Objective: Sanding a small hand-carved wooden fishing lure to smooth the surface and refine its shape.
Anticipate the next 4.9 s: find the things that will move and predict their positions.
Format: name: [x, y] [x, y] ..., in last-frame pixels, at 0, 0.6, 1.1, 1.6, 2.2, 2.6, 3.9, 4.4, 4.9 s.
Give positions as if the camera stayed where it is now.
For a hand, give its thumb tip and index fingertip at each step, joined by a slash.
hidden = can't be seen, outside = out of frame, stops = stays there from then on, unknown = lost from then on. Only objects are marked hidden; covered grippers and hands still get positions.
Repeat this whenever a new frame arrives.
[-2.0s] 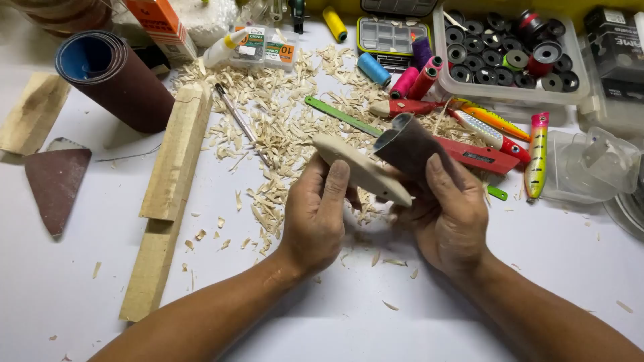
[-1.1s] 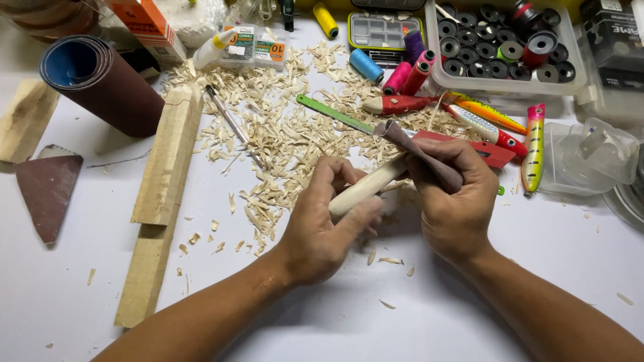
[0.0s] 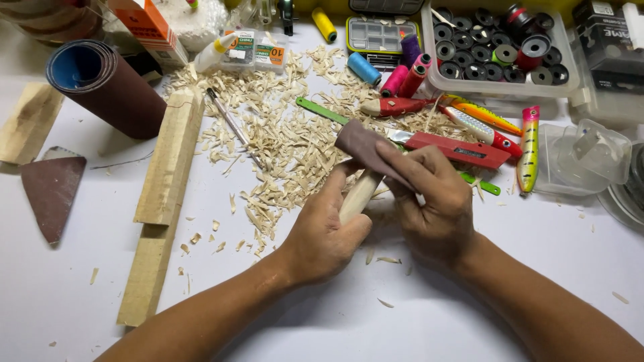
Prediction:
carved pale wooden lure: [362, 191] [364, 184] [363, 189] [363, 190] [360, 187] [370, 168] [360, 182] stops
folded maroon sandpaper piece: [370, 152] [366, 165] [372, 150] [365, 167] [369, 151] [346, 181] [383, 139] stops
left hand: [362, 218]/[366, 191] [361, 211]/[368, 161] [361, 216]/[373, 173] [360, 211]/[369, 162] [360, 215]/[370, 183] [358, 207]/[375, 181] [356, 211]/[367, 180] stops
right hand: [390, 175]/[385, 144] [387, 183]/[380, 154] [391, 170]/[388, 140] [384, 193]/[380, 162] [391, 176]/[386, 147] [382, 198]/[363, 175] [402, 159]/[399, 133] [403, 160]/[400, 134] [404, 155]/[401, 131]

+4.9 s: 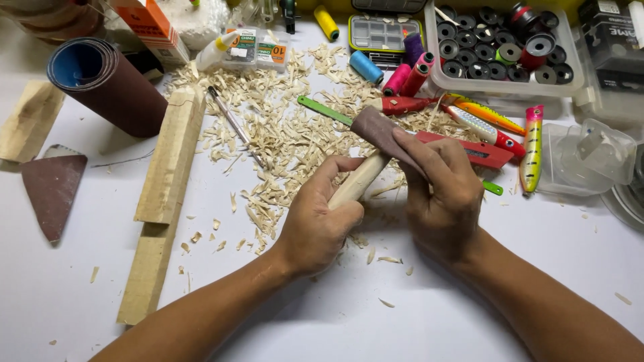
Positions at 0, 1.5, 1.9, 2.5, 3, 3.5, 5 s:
carved pale wooden lure: [359, 180] [372, 164] [363, 175] [373, 164] [352, 182] [353, 182] [359, 182]
folded maroon sandpaper piece: [385, 138] [357, 177] [360, 173] [352, 180] [359, 167] [371, 149] [384, 141]
left hand: [354, 209]/[366, 179] [359, 207]/[363, 193] [354, 207]/[364, 183] [352, 213]/[364, 183] [348, 206]/[366, 172] [353, 211]/[363, 181] [351, 216]/[358, 182]
right hand: [406, 155]/[402, 131] [393, 195]/[376, 174] [398, 186]/[384, 164] [372, 202]/[365, 178] [379, 190]/[371, 163] [392, 168]/[386, 143] [396, 160]/[392, 134]

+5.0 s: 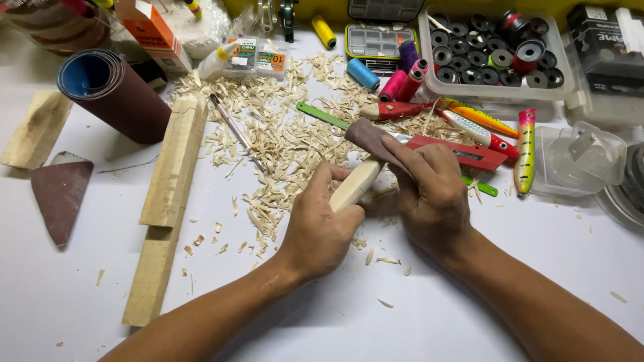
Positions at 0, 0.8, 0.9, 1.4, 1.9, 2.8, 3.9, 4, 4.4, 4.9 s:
carved pale wooden lure: [356, 184] [371, 191] [370, 190] [358, 182] [361, 187] [366, 194] [360, 203] [359, 206] [356, 203] [356, 199]
folded maroon sandpaper piece: [379, 144] [408, 145] [405, 143] [394, 154] [415, 153] [422, 152] [389, 170] [386, 173] stops
left hand: [349, 217]/[356, 184] [375, 206]/[378, 201] [377, 201]/[378, 201] [356, 190]/[365, 173] [361, 184]/[372, 189] [375, 198]/[371, 189] [375, 212]/[364, 187] [374, 213]/[360, 189] [375, 200]/[371, 186] [367, 196]/[364, 206]
right hand: [392, 162]/[387, 137] [413, 159]/[402, 141] [418, 158]/[405, 147] [405, 172]/[402, 151] [426, 164]/[442, 135] [428, 152]/[421, 145] [405, 169]/[382, 154] [402, 174]/[378, 158] [399, 175]/[374, 158] [405, 171]/[380, 158]

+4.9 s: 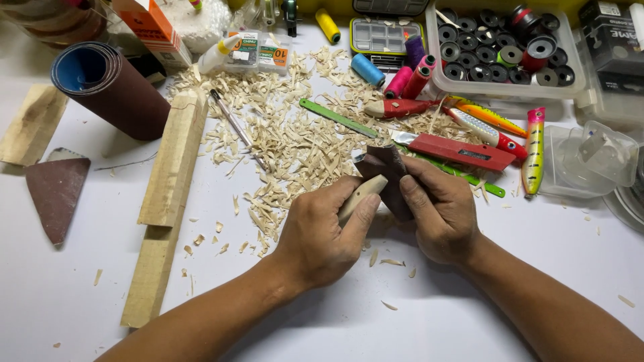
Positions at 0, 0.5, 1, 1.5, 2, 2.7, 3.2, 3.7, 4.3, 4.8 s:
carved pale wooden lure: [358, 199] [358, 211] [357, 212] [353, 207] [356, 211] [356, 212] [355, 213] stops
folded maroon sandpaper piece: [386, 176] [382, 178] [381, 180] [394, 178] [387, 180] [389, 181] [397, 183] [403, 188] [396, 190] [390, 191]
left hand: [370, 196]/[367, 206] [377, 208]/[366, 228] [380, 202]/[363, 225] [374, 203]/[364, 222] [376, 207]/[364, 226] [375, 210]/[363, 230] [374, 214]/[367, 229] [375, 216]/[369, 224] [373, 222]/[363, 230] [370, 219]/[358, 234]
right hand: [409, 171]/[384, 157] [390, 175]/[367, 176] [384, 182]/[363, 185] [378, 191]/[367, 195] [378, 180]/[376, 189] [377, 178]/[386, 195] [375, 189]/[384, 207] [379, 191]/[393, 210] [375, 191]/[383, 210] [364, 201]/[378, 215]

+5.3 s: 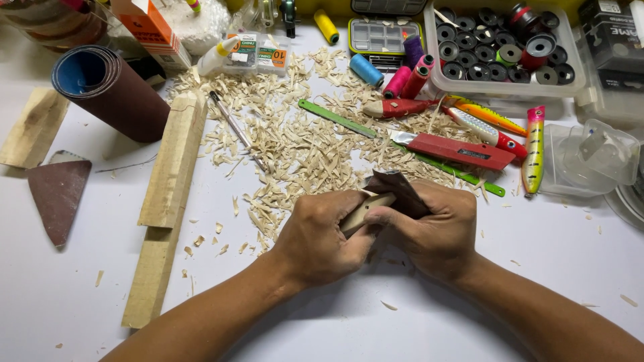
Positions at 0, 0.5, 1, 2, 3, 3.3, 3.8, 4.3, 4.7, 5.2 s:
folded maroon sandpaper piece: [397, 191] [392, 189] [393, 188] [394, 189] [395, 189] [377, 184] [395, 190] [382, 191] [386, 194] [392, 185]
left hand: [370, 221]/[362, 230] [377, 216]/[363, 236] [368, 217]/[354, 235] [367, 216]/[353, 234] [379, 220]/[359, 239] [384, 219]/[361, 237] [373, 214]/[361, 234] [378, 218]/[357, 238] [375, 214]/[358, 236] [369, 214]/[357, 234]
right hand: [368, 201]/[381, 214] [362, 214]/[373, 197] [365, 200]/[374, 203] [365, 204]/[371, 192] [367, 211]/[374, 183] [388, 194]/[359, 174] [376, 196]/[375, 197] [376, 201]/[362, 191] [375, 203]/[366, 183] [369, 192]/[370, 199]

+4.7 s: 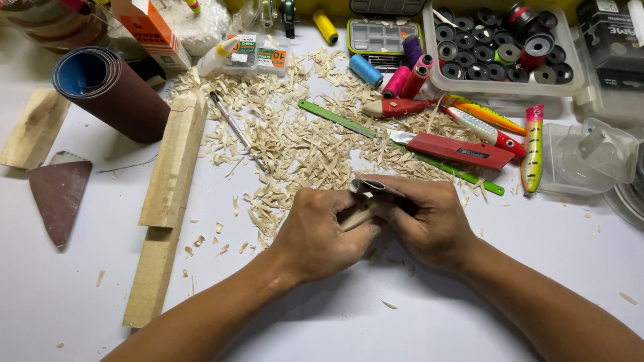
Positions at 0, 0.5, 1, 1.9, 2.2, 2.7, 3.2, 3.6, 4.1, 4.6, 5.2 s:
carved pale wooden lure: [354, 217] [354, 211] [355, 215] [356, 214] [354, 212] [355, 211] [354, 211] [353, 208] [360, 210] [367, 213] [365, 215]
folded maroon sandpaper piece: [385, 193] [391, 184] [387, 191] [388, 189] [393, 188] [391, 186] [398, 187] [399, 184] [386, 188] [389, 193] [393, 194]
left hand: [375, 213]/[358, 235] [369, 213]/[356, 232] [368, 217]/[356, 237] [369, 219]/[354, 237] [368, 218]/[356, 234] [367, 217]/[352, 233] [368, 213]/[356, 233] [366, 209]/[359, 227] [381, 215]/[355, 226] [377, 229]/[350, 240] [371, 220]/[350, 229]
right hand: [374, 202]/[365, 182] [368, 191]/[369, 198] [368, 195]/[370, 208] [367, 196]/[372, 208] [364, 196]/[373, 203] [363, 198]/[367, 188] [368, 194]/[377, 195] [366, 195]/[379, 175] [362, 201]/[363, 198] [363, 212]/[364, 216] [366, 202]/[367, 210]

